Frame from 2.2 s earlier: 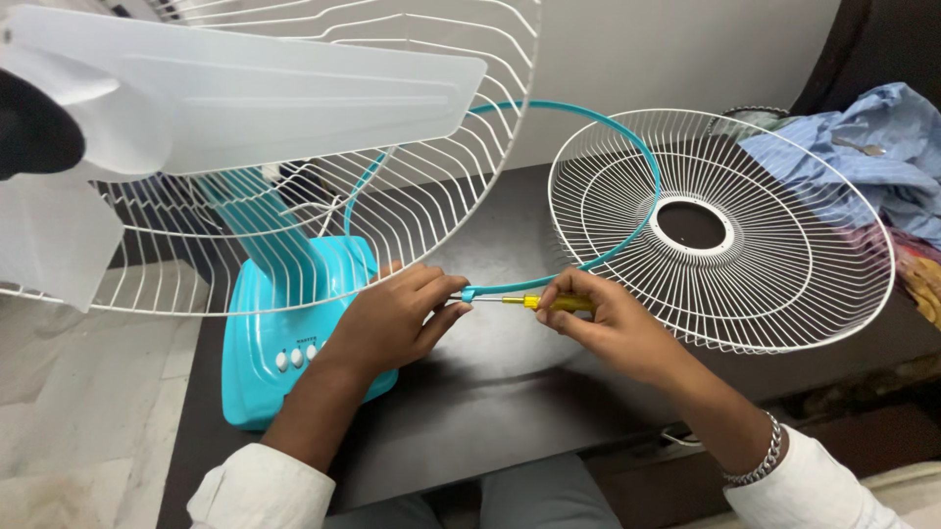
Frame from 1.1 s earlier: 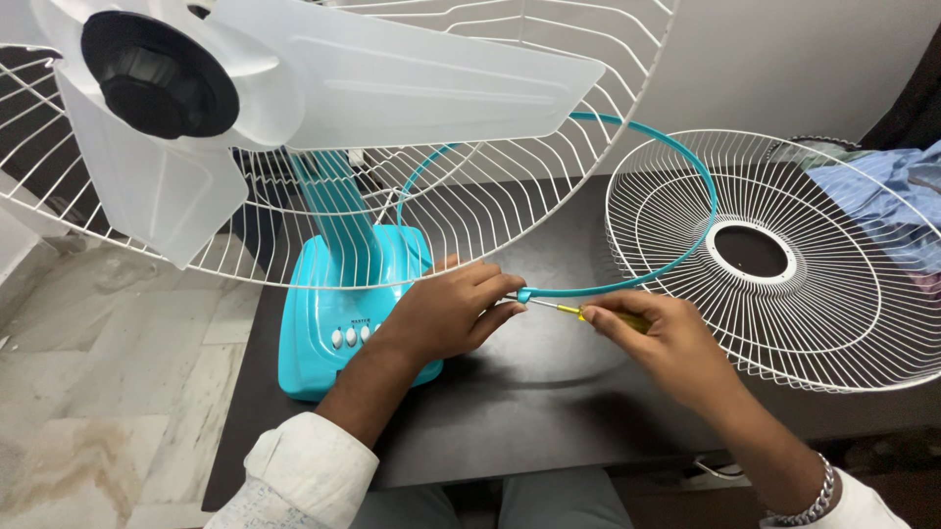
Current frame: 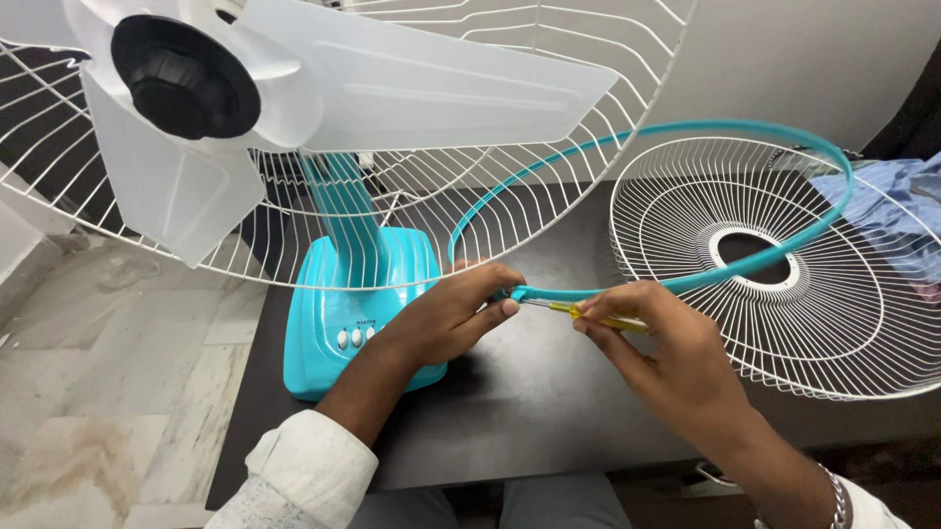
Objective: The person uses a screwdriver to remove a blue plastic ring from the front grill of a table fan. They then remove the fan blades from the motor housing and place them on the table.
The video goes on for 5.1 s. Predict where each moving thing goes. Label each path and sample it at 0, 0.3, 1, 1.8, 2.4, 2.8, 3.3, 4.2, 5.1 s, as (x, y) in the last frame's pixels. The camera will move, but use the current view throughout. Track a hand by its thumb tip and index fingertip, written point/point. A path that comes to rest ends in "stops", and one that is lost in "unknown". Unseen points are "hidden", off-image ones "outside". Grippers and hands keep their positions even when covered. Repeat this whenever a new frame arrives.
blue plastic ring: (713, 125) (696, 141) (688, 146) (670, 135) (668, 136) (669, 138) (668, 137) (663, 137) (641, 129)
yellow-handled screwdriver: (585, 313) (582, 316) (569, 338) (584, 342) (584, 338) (587, 336) (588, 334) (588, 335) (569, 370)
left hand: (517, 307)/(520, 287) (518, 310)/(516, 295) (515, 335)/(510, 322) (526, 325)/(513, 317) (529, 329)/(523, 315) (528, 331)/(521, 316) (528, 328)/(522, 315) (528, 325)/(521, 314) (524, 329)/(528, 301)
right hand: (585, 330)/(597, 306) (580, 339)/(601, 299) (582, 364)/(573, 340) (583, 362)/(595, 326) (586, 342)/(587, 345) (590, 346)/(595, 334) (587, 347)/(588, 330) (580, 350)/(577, 318) (554, 386)/(557, 362)

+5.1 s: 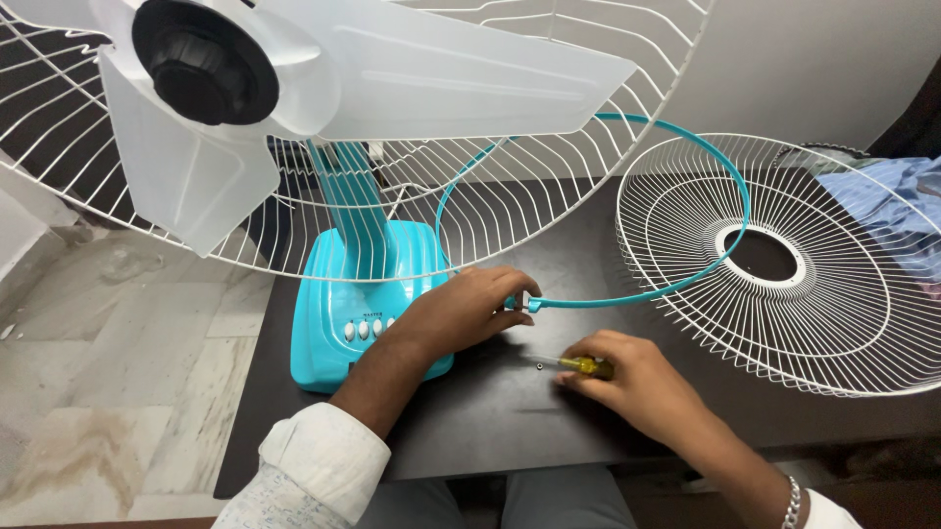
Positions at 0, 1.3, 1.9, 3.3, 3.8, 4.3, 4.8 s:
yellow-handled screwdriver: (575, 364) (607, 313) (596, 318) (607, 327) (612, 323) (610, 323) (631, 317)
small metal screw: (522, 306) (552, 317) (557, 323) (568, 334) (570, 335) (569, 337) hidden
left hand: (531, 323)/(535, 295) (534, 329)/(536, 308) (540, 336)/(548, 315) (559, 349)/(563, 333) (567, 351)/(564, 337) (573, 349)/(562, 338) (573, 335)/(566, 333)
right hand: (559, 380)/(562, 357) (589, 324)/(593, 303) (588, 328)/(598, 305) (595, 337)/(609, 314) (600, 335)/(606, 313) (597, 334)/(602, 314) (603, 323)/(599, 320)

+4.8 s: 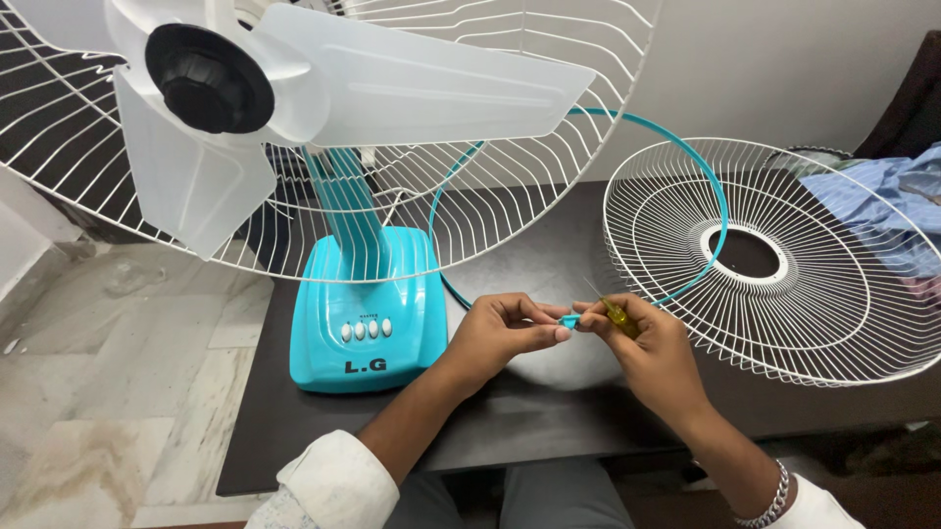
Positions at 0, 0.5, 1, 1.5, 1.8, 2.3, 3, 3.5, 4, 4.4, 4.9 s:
blue plastic ring: (629, 118) (625, 116) (625, 117) (635, 122) (630, 120) (634, 122) (625, 114) (627, 119) (655, 117) (727, 66) (825, 166)
yellow-handled screwdriver: (616, 314) (614, 313) (624, 326) (613, 338) (611, 336) (615, 336) (626, 341) (680, 320) (772, 276) (891, 239) (879, 325)
small metal screw: hidden hidden hidden hidden hidden (578, 337) (607, 320) (629, 307) (719, 250) (828, 215) (816, 308)
left hand: (559, 333)/(553, 331) (557, 325)/(552, 325) (553, 325)/(540, 324) (557, 336)/(548, 331) (558, 337)/(546, 333) (571, 346)/(568, 318) (581, 355)/(583, 332) (575, 363)/(596, 333) (493, 334)/(519, 293) (481, 294)/(509, 282) (566, 307)/(597, 309)
right hand: (589, 321)/(585, 318) (586, 319)/(581, 318) (594, 327)/(593, 319) (586, 347)/(582, 333) (583, 341)/(576, 340) (592, 336)/(583, 349) (605, 341)/(593, 352) (659, 315)/(641, 313) (738, 262)/(729, 257) (853, 218)/(843, 223) outside

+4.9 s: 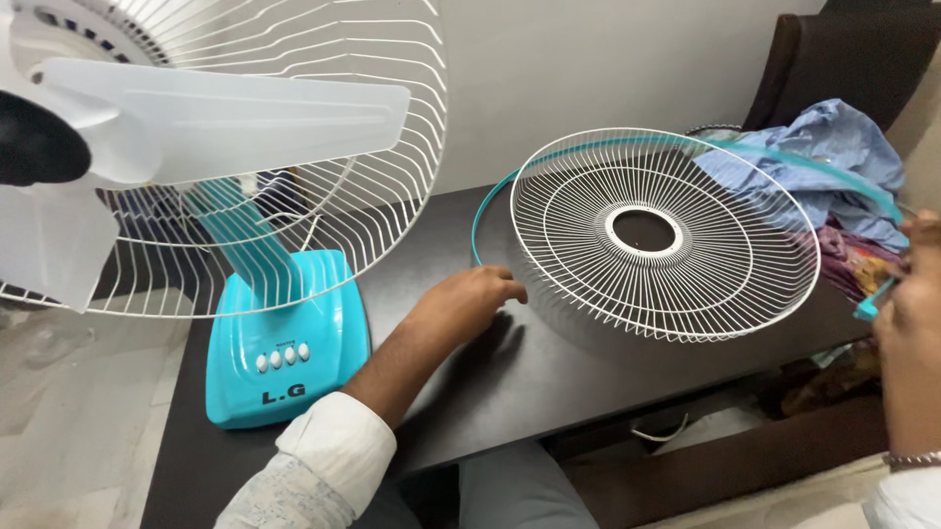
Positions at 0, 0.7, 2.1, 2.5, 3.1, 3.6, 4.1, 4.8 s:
blue plastic ring: (698, 143) (680, 165) (664, 164) (671, 159) (630, 80) (613, 144) (500, 195) (428, 180)
yellow-handled screwdriver: (763, 278) (774, 363) (726, 380) (739, 377) (789, 373) (808, 388) (878, 381) (875, 368)
small metal screw: (711, 271) (723, 364) (690, 369) (703, 359) (733, 369) (754, 390) (777, 372) (813, 344)
left hand: (492, 304)/(521, 301) (553, 343)/(583, 344) (527, 321)/(548, 319) (525, 306)/(548, 306) (524, 308)/(546, 306) (506, 340)/(544, 348) (497, 341)/(532, 351) (509, 311)/(531, 292)
right hand: (884, 226)/(884, 231) (746, 367)/(735, 358) (720, 383)/(712, 362) (729, 377)/(721, 357) (758, 375)/(751, 365) (783, 387)/(773, 380) (900, 349)/(883, 351) (833, 350)/(831, 352)

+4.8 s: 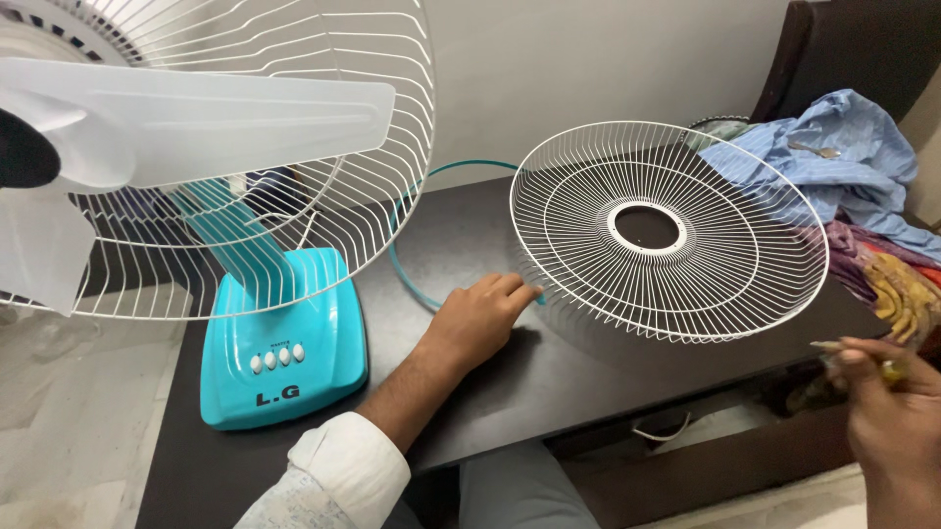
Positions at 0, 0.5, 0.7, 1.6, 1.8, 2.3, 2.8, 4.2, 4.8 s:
blue plastic ring: (429, 173) (357, 278) (370, 279) (483, 272) (461, 278) (444, 286) (511, 142) (669, 48) (632, 69)
yellow-handled screwdriver: (890, 372) (679, 364) (642, 346) (533, 353) (532, 361) (530, 351) (710, 128) (830, 124) (900, 139)
small metal screw: (825, 345) (623, 361) (599, 348) (495, 363) (498, 360) (498, 359) (656, 135) hidden (835, 134)
left hand: (511, 308)/(534, 289) (520, 277)/(515, 252) (533, 291)/(533, 265) (550, 436)/(544, 416) (460, 298)/(447, 292) (453, 253)/(451, 249) (485, 205)/(477, 181) (484, 20)/outside (455, 52)/(464, 22)
right hand: (845, 353)/(843, 354) (649, 364)/(638, 356) (623, 346)/(608, 346) (516, 364)/(506, 368) (514, 357)/(503, 369) (512, 345)/(502, 353) (666, 130)/(666, 133) (816, 130)/(830, 124) (854, 136)/(858, 136)

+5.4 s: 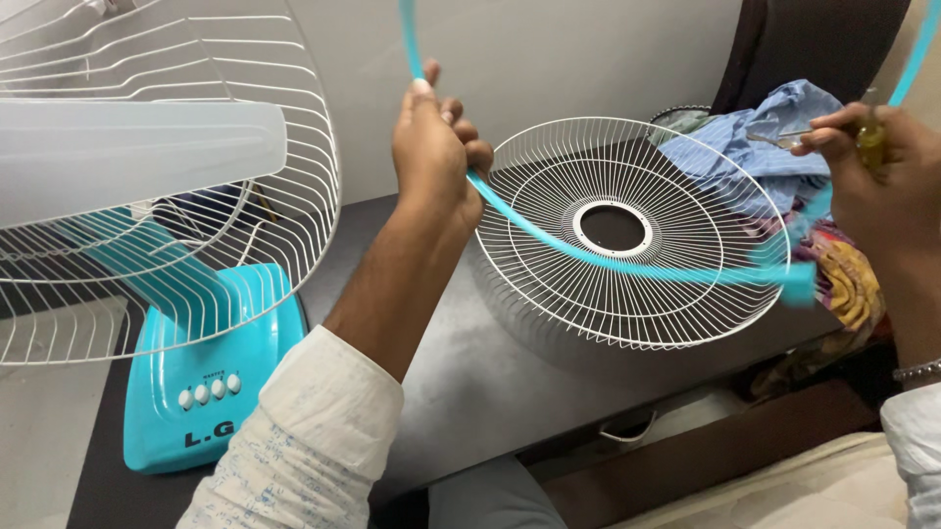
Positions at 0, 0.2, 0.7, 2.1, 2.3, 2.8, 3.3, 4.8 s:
blue plastic ring: (515, 217) (456, 28) (649, 93) (628, 142) (623, 144) stops
yellow-handled screwdriver: (870, 135) (878, 121) (891, 169) (834, 207) (832, 223) (794, 224) (646, 202) (577, 234)
small metal screw: (794, 135) (802, 124) hidden hidden hidden (750, 225) (619, 223) hidden
left hand: (414, 90)/(436, 67) (450, 129)/(467, 116) (447, 203)/(440, 192) (436, 228)/(431, 206) (446, 244)/(435, 219) (458, 244)/(439, 223) (466, 238)/(452, 211) (429, 277)/(427, 255)
right hand: (816, 129)/(822, 126) (818, 119)/(819, 125) (850, 163)/(841, 179) (806, 194)/(794, 203) (803, 210)/(791, 213) (762, 227)/(761, 221) (626, 220)/(634, 215) (556, 249)/(561, 241)

